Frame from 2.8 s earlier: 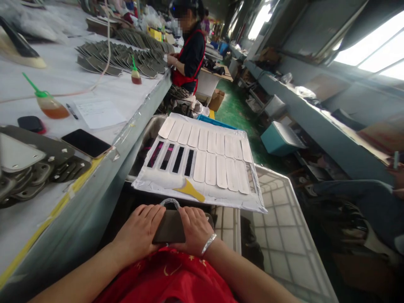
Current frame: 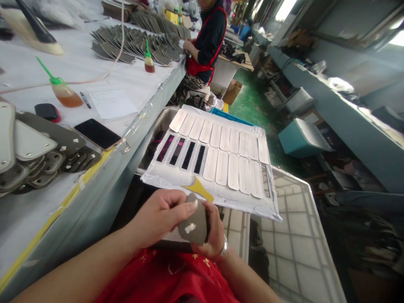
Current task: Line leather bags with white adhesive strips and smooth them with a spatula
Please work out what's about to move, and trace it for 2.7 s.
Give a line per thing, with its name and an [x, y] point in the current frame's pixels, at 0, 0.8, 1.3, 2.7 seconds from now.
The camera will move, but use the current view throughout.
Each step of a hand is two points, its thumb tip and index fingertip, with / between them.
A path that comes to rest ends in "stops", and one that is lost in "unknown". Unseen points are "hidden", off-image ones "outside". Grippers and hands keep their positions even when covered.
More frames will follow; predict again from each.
dark olive leather bag: [189, 223] [171, 227] [169, 227] [172, 230]
left hand: [195, 209]/[175, 222] [144, 221]/[129, 235] [145, 219]/[129, 233] [168, 250]/[172, 213]

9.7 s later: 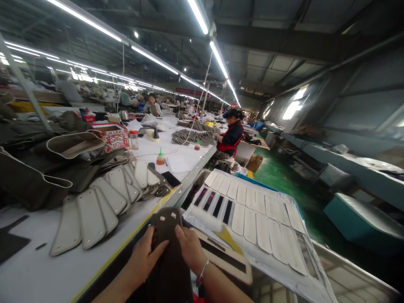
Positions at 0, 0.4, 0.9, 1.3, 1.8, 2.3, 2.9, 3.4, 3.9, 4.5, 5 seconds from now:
dark olive leather bag: [169, 259] [173, 255] [178, 247] [185, 255] [193, 264] stops
left hand: [165, 241]/[163, 229] [169, 241]/[164, 229] [180, 220]/[183, 209] [190, 223]/[190, 216] [194, 227]/[191, 219] [196, 226]/[194, 218] [196, 227]/[193, 220] [197, 227]/[197, 218] [195, 224]/[196, 217] [193, 231]/[198, 228] [192, 227]/[189, 232]

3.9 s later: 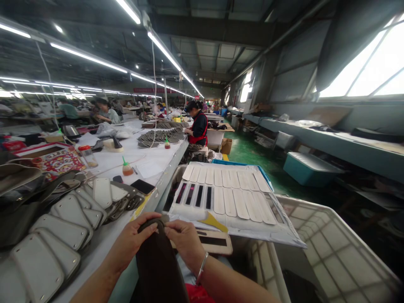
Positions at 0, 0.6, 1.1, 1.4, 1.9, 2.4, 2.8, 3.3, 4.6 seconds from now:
dark olive leather bag: [158, 263] [160, 266] [160, 265] [161, 264] [160, 263] [162, 264] [162, 266] [163, 263] [168, 261]
left hand: [157, 223]/[160, 215] [156, 231]/[162, 225] [155, 227]/[153, 234] [156, 227]/[154, 234] [156, 225]/[157, 227] [157, 224]/[158, 227] [158, 225]/[160, 225] [161, 223]/[165, 214] [168, 219]/[166, 213]
right hand: [164, 229]/[160, 229] [167, 232]/[165, 232] [166, 231]/[165, 229] [167, 230]/[166, 230] [167, 228]/[163, 228] [166, 229]/[164, 227] [167, 227]/[166, 227] [167, 228]/[164, 226] [170, 224]/[171, 226]

